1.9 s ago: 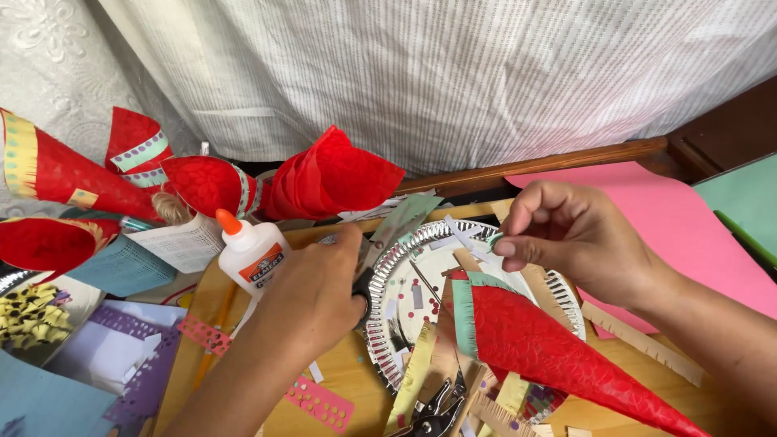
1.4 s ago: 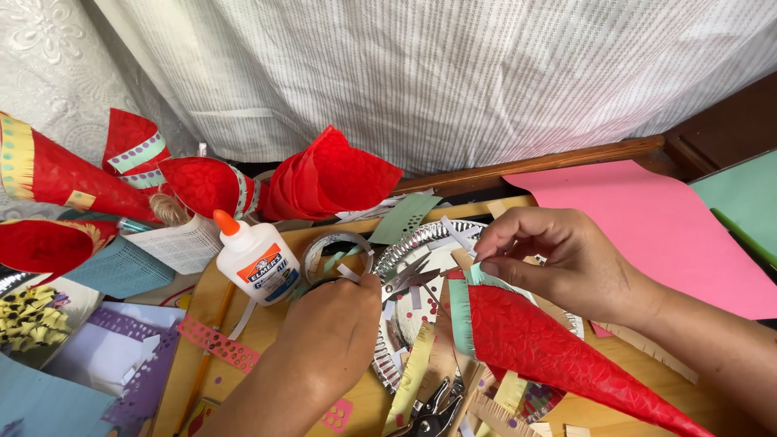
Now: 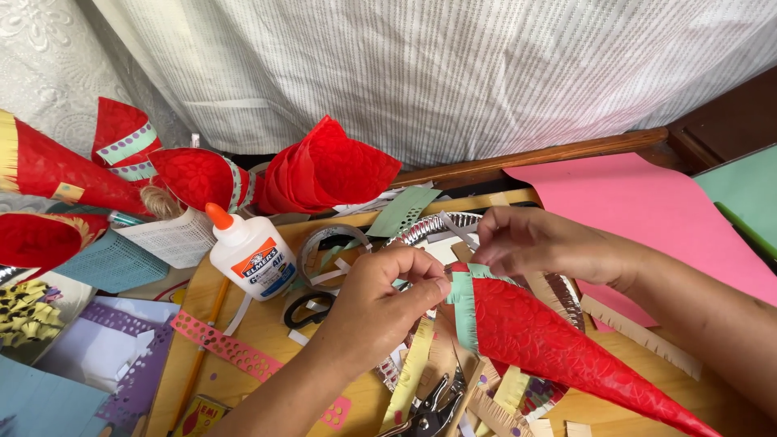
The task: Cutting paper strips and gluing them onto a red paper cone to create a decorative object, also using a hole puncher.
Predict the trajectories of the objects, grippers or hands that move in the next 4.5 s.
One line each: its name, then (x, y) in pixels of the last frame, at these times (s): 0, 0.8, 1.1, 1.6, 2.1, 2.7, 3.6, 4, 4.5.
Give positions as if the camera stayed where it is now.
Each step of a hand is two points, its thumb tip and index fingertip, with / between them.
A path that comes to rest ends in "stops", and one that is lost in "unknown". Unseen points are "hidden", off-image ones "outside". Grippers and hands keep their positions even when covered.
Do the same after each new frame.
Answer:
red paper cone with mint fringe: (556, 344) (561, 348) (565, 353) (567, 357) (564, 357) (558, 352) (538, 342) (540, 347) (550, 355)
small mint paper piece: (458, 289) (463, 305) (469, 306) (477, 309) (478, 313) (477, 307) (465, 287) (466, 292) (474, 300)
left hand: (447, 283)/(447, 291) (457, 294)/(459, 299) (462, 298)/(462, 303) (465, 298)/(466, 301) (466, 299)/(462, 301) (461, 297)/(461, 301) (463, 305)/(462, 289) (463, 305)/(440, 281) (467, 305)/(428, 286)
right hand: (498, 271)/(484, 250) (489, 310)/(474, 282) (487, 316)/(471, 304) (482, 325)/(476, 315) (490, 310)/(481, 319) (492, 296)/(477, 313) (494, 277)/(502, 267) (497, 293)/(496, 262) (497, 307)/(484, 271)

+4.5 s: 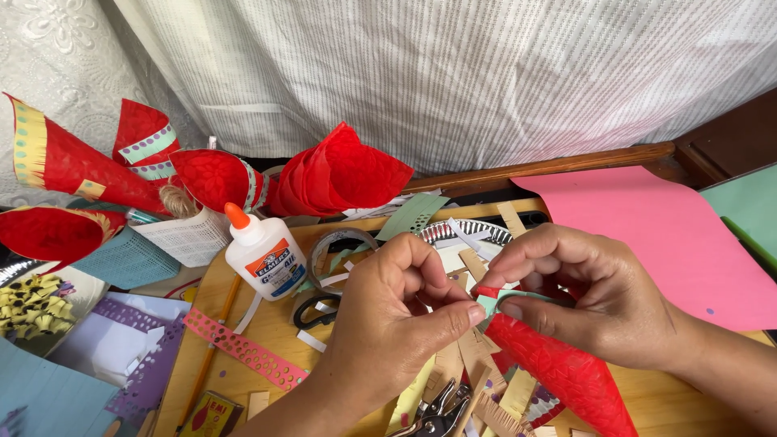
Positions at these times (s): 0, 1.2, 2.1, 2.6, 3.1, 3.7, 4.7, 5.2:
red paper cone with mint fringe: (561, 363) (560, 370) (560, 371) (563, 376) (563, 373) (570, 372) (578, 375) (572, 364)
small mint paper piece: (486, 306) (485, 305) (486, 307) (489, 317) (504, 316) (505, 314) (502, 324) (499, 308)
left hand: (479, 311)/(440, 291) (479, 307)/(437, 294) (480, 306)/(438, 298) (484, 307)/(443, 308) (467, 279)/(445, 295) (499, 328)/(492, 337) (499, 330)/(490, 342) (480, 297)/(466, 329)
right hand: (508, 313)/(496, 278) (512, 312)/(497, 311) (510, 312)/(500, 316) (506, 327)/(501, 255) (509, 305)/(499, 218) (513, 299)/(493, 218) (500, 306)/(483, 210) (508, 309)/(466, 246)

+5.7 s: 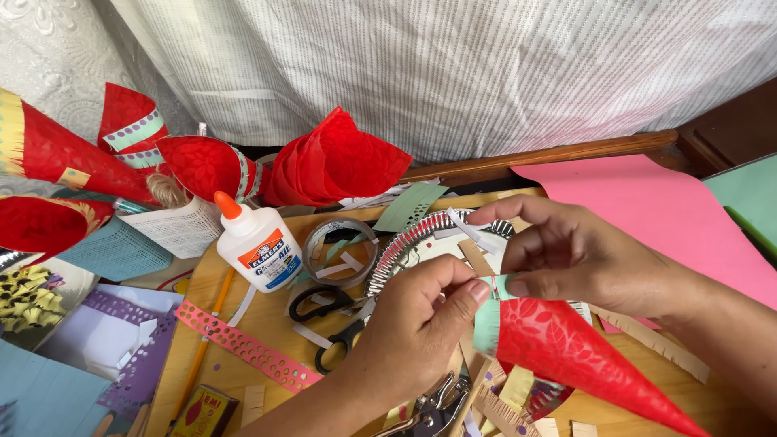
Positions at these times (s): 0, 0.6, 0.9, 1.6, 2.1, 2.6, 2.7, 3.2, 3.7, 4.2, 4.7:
red paper cone with mint fringe: (573, 353) (608, 297) (570, 340) (536, 352) (536, 348) (536, 339) (538, 339) (520, 392) stops
small mint paper piece: (493, 289) (532, 236) (479, 279) (433, 309) (442, 305) (447, 294) (449, 292) (416, 360) stops
small mint paper scrap: (405, 275) (405, 275) (405, 275) (405, 276) (405, 277) (446, 274) (454, 271) (461, 280) (463, 276) (460, 274) (458, 264)
left hand: (483, 287)/(480, 306) (368, 250)/(364, 264) (381, 247)/(390, 240) (394, 254)/(397, 238) (396, 279)/(399, 274) (442, 268)/(442, 270) (448, 267)/(447, 272) (452, 267)/(443, 259) (350, 286)/(374, 289) (342, 342)/(337, 335) (336, 342)/(333, 337)
right hand: (508, 290)/(468, 227) (579, 234)/(529, 191) (536, 276)/(493, 240) (475, 308)/(459, 278) (479, 312)/(466, 282) (478, 300)/(463, 279) (480, 300)/(462, 280) (477, 284)/(472, 284) (477, 278)/(472, 272) (482, 277)/(468, 268) (484, 275)/(470, 263)

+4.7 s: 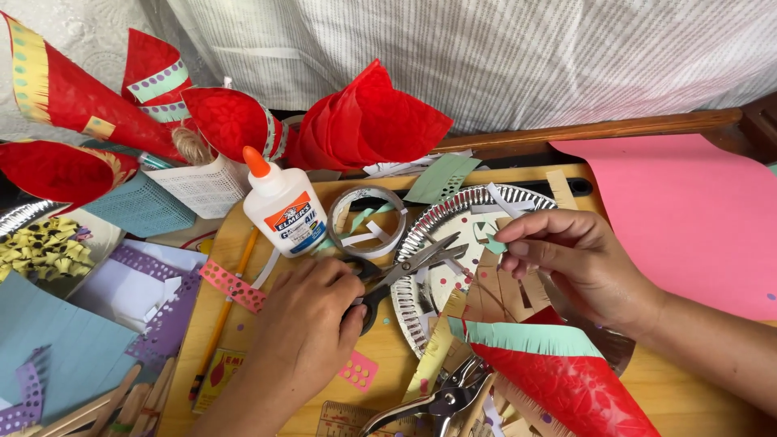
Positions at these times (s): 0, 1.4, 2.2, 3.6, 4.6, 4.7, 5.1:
black-handled scissors: (392, 274) (411, 297) (424, 301) (426, 306) (382, 272) (379, 271) (411, 296)
small mint paper scrap: (490, 238) (488, 251) (477, 264) (479, 270) (482, 274) (482, 276) (494, 257)
left hand: (357, 309)/(354, 304) (388, 349)/(402, 287) (402, 353)/(412, 293) (406, 360)/(415, 303) (398, 330)/(391, 276) (392, 327)/(390, 272) (390, 357)/(411, 296)
right hand: (517, 251)/(503, 237) (497, 269)/(506, 215) (488, 282)/(489, 202) (485, 284)/(485, 206) (498, 276)/(490, 239) (499, 279)/(494, 243) (517, 260)/(515, 209)

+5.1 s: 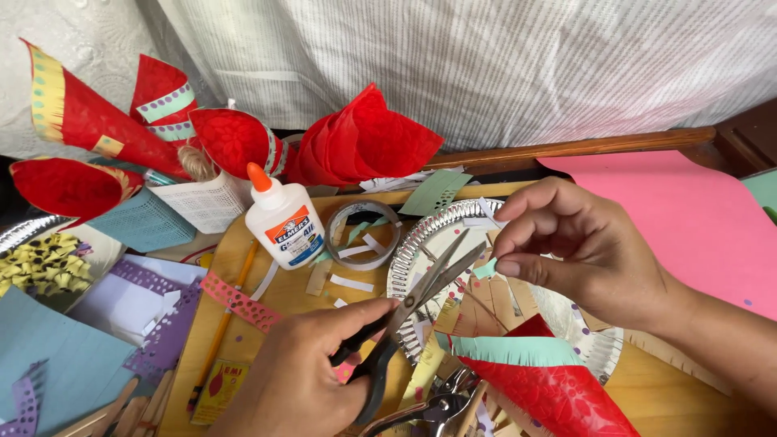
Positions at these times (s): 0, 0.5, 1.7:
black-handled scissors: (407, 306) (411, 320) (414, 321)
left hand: (387, 367)/(407, 307) (373, 378)/(403, 312) (367, 373)/(404, 311)
right hand: (507, 271)/(504, 222) (506, 266)/(505, 199) (500, 284)/(496, 198)

